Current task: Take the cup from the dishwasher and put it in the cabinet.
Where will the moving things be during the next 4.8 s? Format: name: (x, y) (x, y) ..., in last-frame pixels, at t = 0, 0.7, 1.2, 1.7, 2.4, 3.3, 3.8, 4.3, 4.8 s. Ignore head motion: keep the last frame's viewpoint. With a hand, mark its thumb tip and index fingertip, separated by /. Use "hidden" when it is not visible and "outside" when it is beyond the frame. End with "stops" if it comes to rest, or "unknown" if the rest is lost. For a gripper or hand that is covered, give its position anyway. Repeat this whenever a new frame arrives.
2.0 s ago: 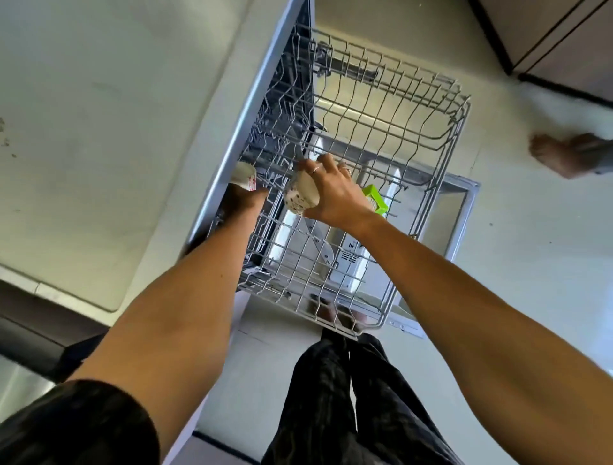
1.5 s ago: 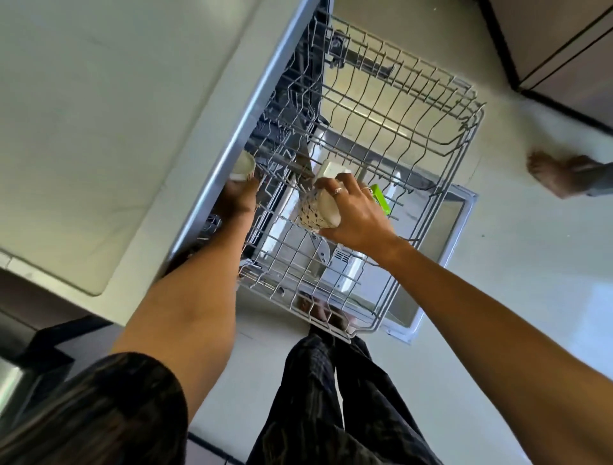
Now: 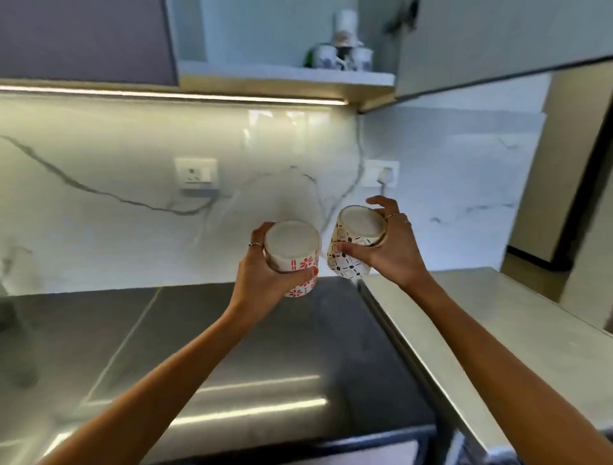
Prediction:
white mug with red flowers: (293, 257) (165, 11) (218, 29) (218, 39) (223, 51) (224, 51) (225, 51) (226, 51) (221, 39)
mug with black diamond pattern: (355, 242) (255, 30) (268, 43) (258, 49) (255, 53) (253, 55) (251, 55) (252, 55) (255, 48)
left hand: (314, 274)/(281, 224) (218, 36)/outside (245, 23)/outside (242, 34)/(211, 17) (232, 66)/(221, 43) (229, 64)/(220, 39) (231, 67)/(222, 38) (226, 67)/(223, 52) (234, 33)/(232, 29)
right hand: (336, 250)/(364, 202) (236, 20)/outside (245, 21)/(276, 12) (243, 22)/(268, 33) (270, 52)/(265, 29) (265, 50)/(252, 47) (262, 69)/(252, 62) (262, 67)/(253, 66) (282, 50)/(282, 46)

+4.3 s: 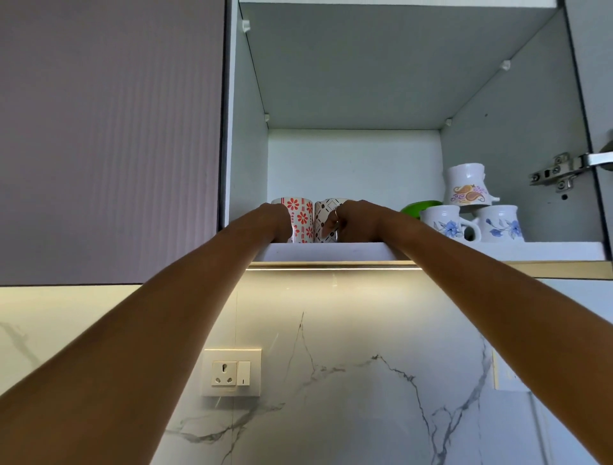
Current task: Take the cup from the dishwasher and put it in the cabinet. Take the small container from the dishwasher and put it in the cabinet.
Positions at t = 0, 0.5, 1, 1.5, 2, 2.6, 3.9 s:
white mug with red flowers: (296, 220) (307, 212) (307, 212) hidden hidden hidden hidden
mug with black diamond pattern: (329, 220) (349, 215) (349, 215) hidden hidden hidden hidden
left hand: (289, 234)/(284, 216) (312, 197)/(307, 192) (580, 313)/(542, 277) unknown
right hand: (340, 232)/(325, 231) (391, 215)/(386, 209) outside unknown

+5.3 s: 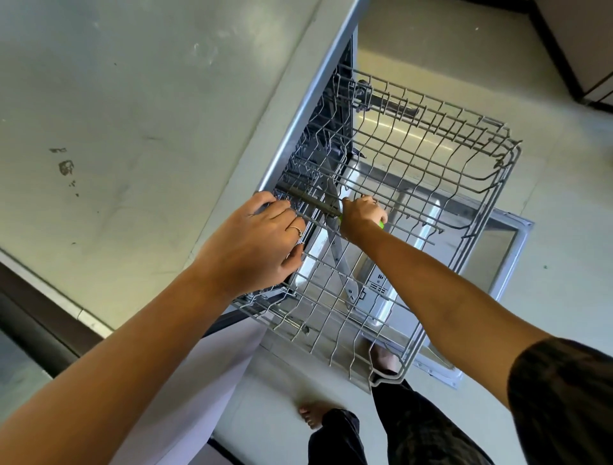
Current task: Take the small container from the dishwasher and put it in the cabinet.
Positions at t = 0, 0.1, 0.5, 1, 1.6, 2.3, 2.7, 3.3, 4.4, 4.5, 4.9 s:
small white container: hidden hidden hidden hidden hidden (367, 233) (359, 233) (265, 372) hidden hidden hidden
small green container: (362, 221) (363, 222) (348, 218) (363, 225) (369, 222) (392, 220) (403, 246) (333, 340) hidden hidden hidden
left hand: (294, 238)/(285, 225) (296, 238)/(284, 227) (295, 237)/(282, 229) (299, 237)/(282, 226) (293, 236)/(276, 232) (371, 216)/(374, 235) (367, 228)/(353, 239) outside/(227, 443) unknown
right hand: (352, 223)/(358, 206) (351, 229)/(353, 206) (344, 227)/(351, 204) (366, 230)/(367, 214) (373, 220)/(369, 210) (379, 221)/(377, 220) (379, 240)/(396, 227) (329, 362)/(324, 331) unknown

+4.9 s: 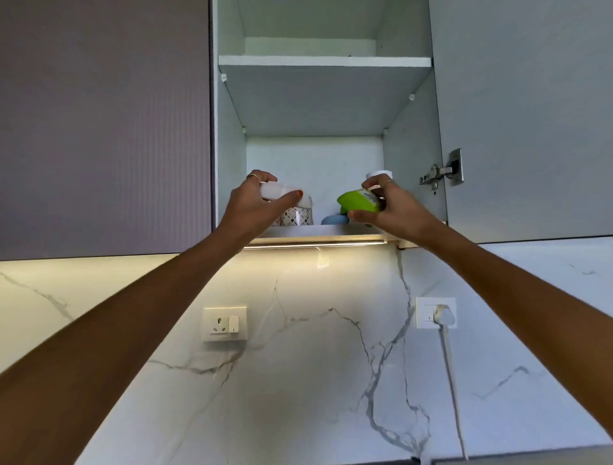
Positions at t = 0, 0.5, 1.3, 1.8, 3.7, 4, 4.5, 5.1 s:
small white container: (284, 195) (295, 219) (279, 222) (281, 222) (281, 222) (281, 222) (281, 222) hidden
small green container: (359, 201) (319, 213) (304, 221) (308, 222) (308, 222) (308, 222) (308, 222) hidden
cabinet door with paper drawing: (527, 120) (527, 120) (527, 120) (527, 120) outside outside outside (472, 43)
left hand: (298, 189)/(277, 178) (298, 208)/(288, 220) (275, 224)/(282, 220) (271, 211)/(276, 198) outside unknown
right hand: (349, 214)/(362, 188) (317, 218)/(313, 204) (304, 221)/(293, 215) (312, 201)/(310, 197) outside unknown

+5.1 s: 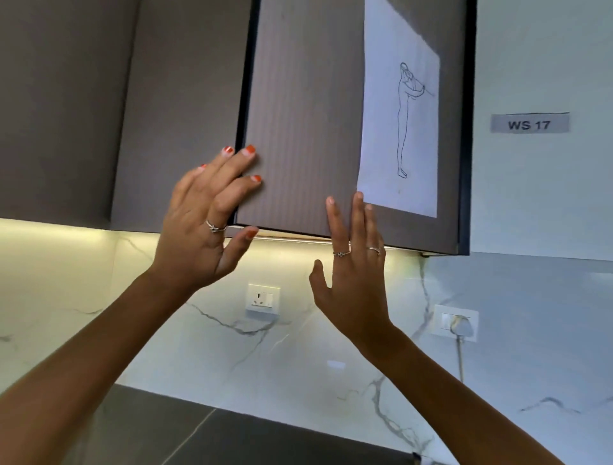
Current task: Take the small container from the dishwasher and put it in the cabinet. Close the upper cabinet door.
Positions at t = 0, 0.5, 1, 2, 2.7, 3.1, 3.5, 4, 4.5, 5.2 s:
cabinet door with paper drawing: (356, 120) (339, 149) (348, 164) (344, 165) (344, 165) (344, 165) hidden hidden hidden hidden
left hand: (257, 217)/(254, 174) (228, 231)/(229, 203) (247, 237)/(246, 219) (257, 264)/(252, 241) (371, 420)/(377, 396) outside unknown
right hand: (317, 257)/(335, 201) (302, 267)/(298, 221) (311, 264)/(301, 225) (314, 281)/(302, 237) outside/(415, 434) outside unknown

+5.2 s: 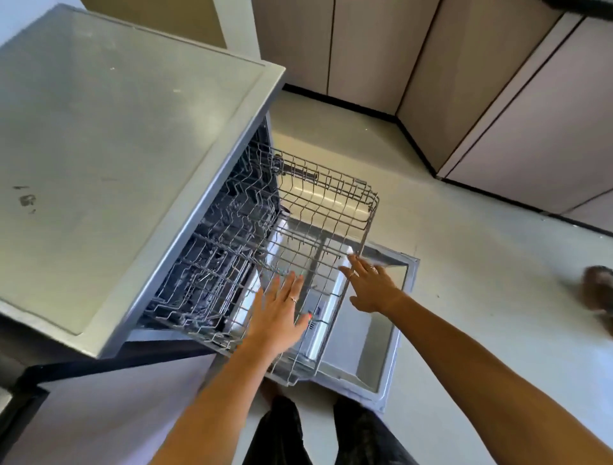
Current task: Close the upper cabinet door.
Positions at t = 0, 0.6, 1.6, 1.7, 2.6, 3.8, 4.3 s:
wire upper dishwasher rack: (271, 261) (271, 261) (252, 251) (242, 245) (216, 230) (219, 223) (212, 226)
left hand: (310, 310)/(300, 270) (330, 345)/(340, 306) (296, 330)/(305, 290) (285, 325)/(294, 286) (235, 292)/(230, 268) (204, 269)/(200, 260) (203, 267)/(186, 252)
right hand: (352, 294)/(341, 261) (341, 287)/(338, 282) (304, 264)/(308, 264) (292, 260)/(296, 257) (262, 219)/(285, 201) (228, 200)/(243, 189) (225, 197)/(245, 190)

